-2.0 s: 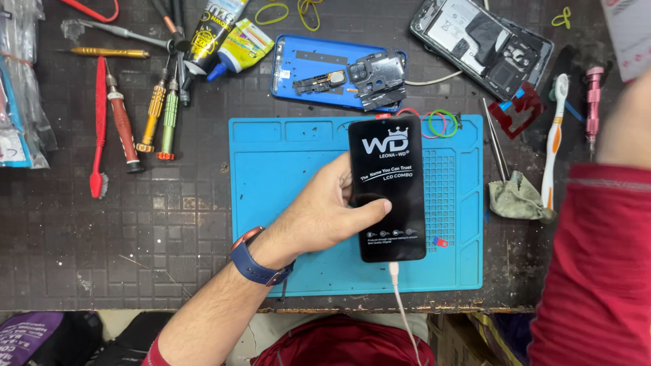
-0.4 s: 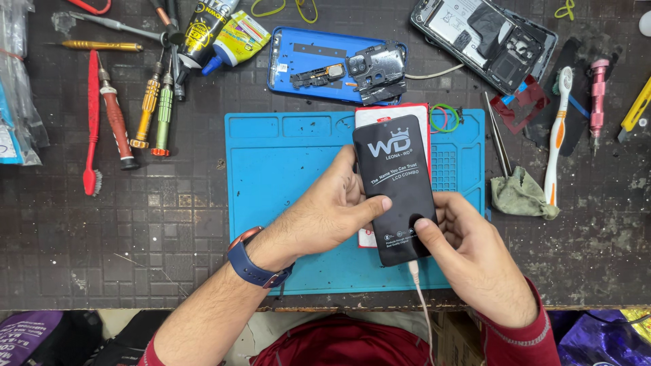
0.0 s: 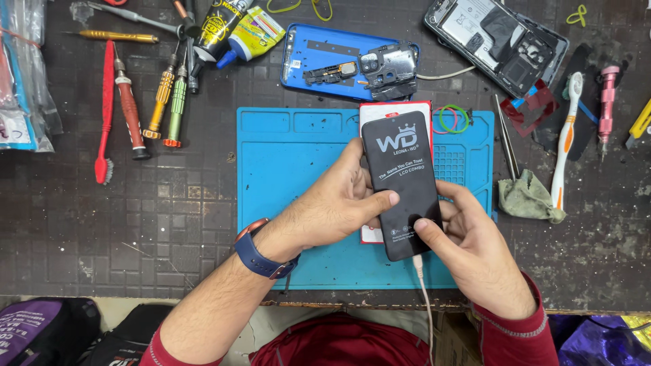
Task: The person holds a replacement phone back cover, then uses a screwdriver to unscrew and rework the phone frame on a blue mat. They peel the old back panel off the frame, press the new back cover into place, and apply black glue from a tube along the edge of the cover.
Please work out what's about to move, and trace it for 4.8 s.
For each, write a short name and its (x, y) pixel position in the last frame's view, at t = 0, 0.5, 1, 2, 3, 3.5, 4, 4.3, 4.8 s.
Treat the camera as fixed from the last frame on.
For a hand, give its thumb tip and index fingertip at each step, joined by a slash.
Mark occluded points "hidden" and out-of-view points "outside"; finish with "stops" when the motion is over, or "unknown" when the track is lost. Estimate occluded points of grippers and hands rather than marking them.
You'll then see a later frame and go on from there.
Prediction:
black phone with WD screen film: (403, 186) (411, 197) (416, 196) (422, 198) (615, 235) (647, 229) (630, 224) stops
white and red box: (396, 171) (401, 182) (404, 185) (407, 187) (602, 220) (632, 217) (617, 213) stops
white charging cable: (428, 308) (430, 320) (428, 319) (436, 317) (559, 349) (580, 354) (531, 350) stops
left hand: (393, 196)/(390, 136) (396, 203)/(389, 165) (401, 206)/(381, 136) (404, 202)/(386, 145) (407, 176)/(385, 140) (408, 174)/(395, 153) (405, 179)/(393, 158) (402, 177)/(391, 159) (399, 172)/(389, 155)
right hand: (421, 224)/(422, 187) (423, 234)/(422, 205) (426, 236)/(423, 200) (431, 236)/(427, 203) (604, 263)/(612, 241) (641, 246)/outside unknown

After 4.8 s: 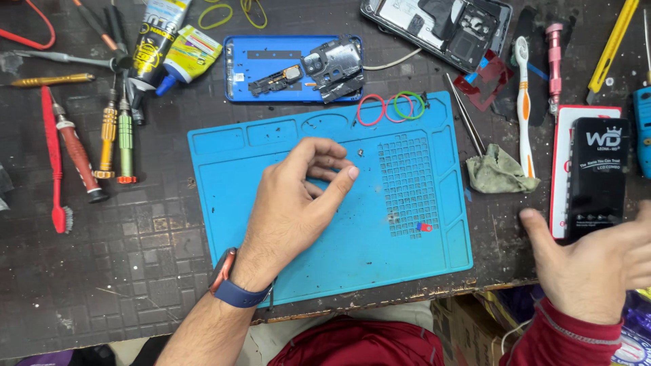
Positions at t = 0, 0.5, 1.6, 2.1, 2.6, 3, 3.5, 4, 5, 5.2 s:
black phone with WD screen film: (597, 180) (612, 168) (602, 162) (602, 162) (602, 162) (602, 162) (602, 162) (602, 162) hidden hidden
white and red box: (584, 173) (597, 152) (584, 163) (584, 163) (584, 163) (584, 163) (584, 163) (584, 163) (584, 163) hidden
white charging cable: (512, 332) (521, 323) (587, 311) hidden hidden hidden hidden hidden hidden hidden
open phone frame with battery: (439, 20) (439, 20) (439, 20) (439, 20) (439, 20) (440, 16) (461, 12) (369, 134) (353, 179) (403, 128)
grey phone back cover: hidden hidden hidden hidden hidden (393, 31) (409, 27) (344, 169) (295, 218) (295, 218)
left hand: (352, 173)/(340, 156) (354, 171)/(342, 155) (495, 358)/(487, 362) outside/(495, 363) outside/(477, 362) (416, 234)/(396, 222) (288, 139)/(287, 147) (243, 129)/(259, 137) (245, 115)/(236, 118) (269, 137)/(250, 130)
right hand: (529, 214)/(643, 208) (572, 209)/(632, 204) (538, 1)/(536, 16) unknown

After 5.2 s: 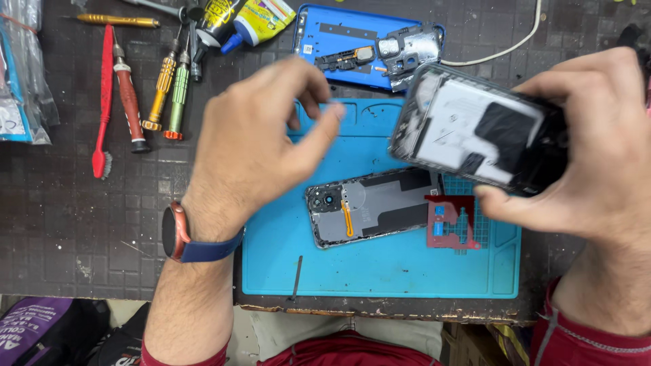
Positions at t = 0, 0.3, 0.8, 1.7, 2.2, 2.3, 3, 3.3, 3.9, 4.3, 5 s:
open phone frame with battery: (483, 132) (532, 101) (486, 123) (466, 131) (423, 161) (410, 171) (385, 186) stops
grey phone back cover: (374, 206) (374, 206) (374, 206) (372, 198) (255, 220) (252, 211) (290, 82) (284, 69) (210, 53) (183, 24) (175, 14)
left hand: (338, 112)/(318, 100) (380, 197)/(353, 151) (383, 230)/(359, 155) (347, 212)/(351, 188) (235, 209)/(256, 195) (232, 199)/(251, 183) (244, 91)/(245, 75) (239, 70)/(237, 61) (160, 40)/(172, 35) (146, 30)/(146, 6) (154, 41)/(100, 26)
right hand: (486, 173)/(532, 88) (511, 158)/(577, 69) (488, 169)/(531, 86) (467, 172)/(506, 80) (440, 205)/(442, 115) (427, 212)/(423, 125) (463, 200)/(471, 114) (491, 136)/(497, 100) (498, 123)/(509, 96) (517, 102)/(531, 84) (575, 75)/(581, 78)

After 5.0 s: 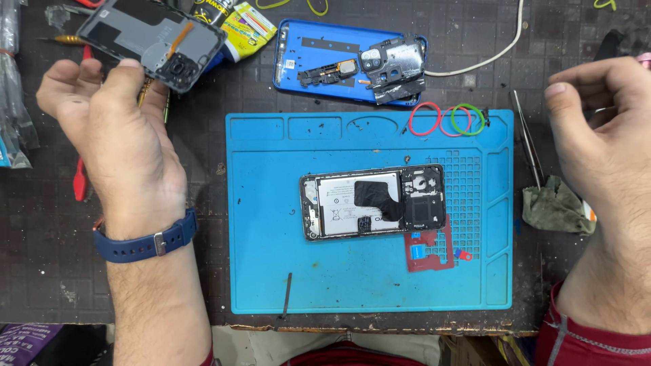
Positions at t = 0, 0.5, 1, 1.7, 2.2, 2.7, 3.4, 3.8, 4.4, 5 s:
pink metal screwdriver: hidden hidden (639, 103) (571, 107) (531, 108) (453, 133) (408, 147) (490, 115) (450, 124) (448, 125)
left hand: (129, 65)/(72, 51) (191, 82)/(120, 60) (377, 182)/(372, 174) (343, 153)/(330, 151) (379, 200)/(364, 162) (374, 235)/(367, 173) (349, 236)/(358, 184) (344, 235)/(356, 175) (339, 235)/(358, 168) (337, 236)/(358, 170)
right hand: (559, 87)/(565, 90) (613, 73)/(606, 68) unknown

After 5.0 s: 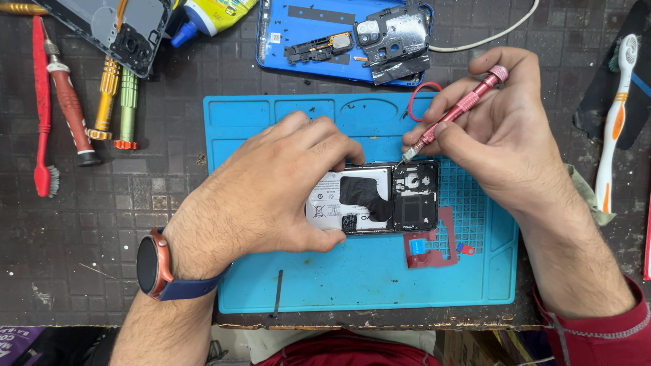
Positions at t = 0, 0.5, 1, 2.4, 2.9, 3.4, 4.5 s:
pink metal screwdriver: (457, 112) (457, 115) hidden (432, 168) (441, 168) (444, 168) (438, 170)
right hand: (443, 125)/(473, 68) (444, 126)/(478, 67) (429, 181)/(424, 150) (430, 179)/(465, 158) (428, 181)/(474, 163) (430, 179)/(478, 165) (430, 179)/(471, 167)

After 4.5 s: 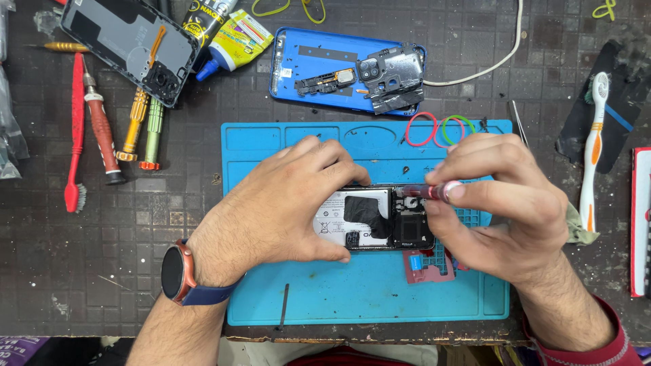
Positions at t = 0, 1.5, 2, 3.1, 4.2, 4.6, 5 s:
pink metal screwdriver: (429, 191) (429, 195) (430, 196) (426, 202) (559, 127) (537, 122) (541, 126)
green rubber band: (458, 130) (458, 130) (458, 130) (458, 130) (458, 130) (458, 130) (433, 122)
left hand: (342, 254)/(359, 185) (339, 256)/(359, 183) (339, 254)/(361, 184) (339, 255)/(359, 183) (357, 212)/(345, 141) (360, 195)/(363, 140) (355, 191)/(354, 137)
right hand: (424, 198)/(458, 189) (418, 200)/(457, 191) (416, 207)/(450, 193) (411, 214)/(424, 197) (543, 119)/(538, 117) (530, 118)/(523, 109) (548, 115)/(552, 117)

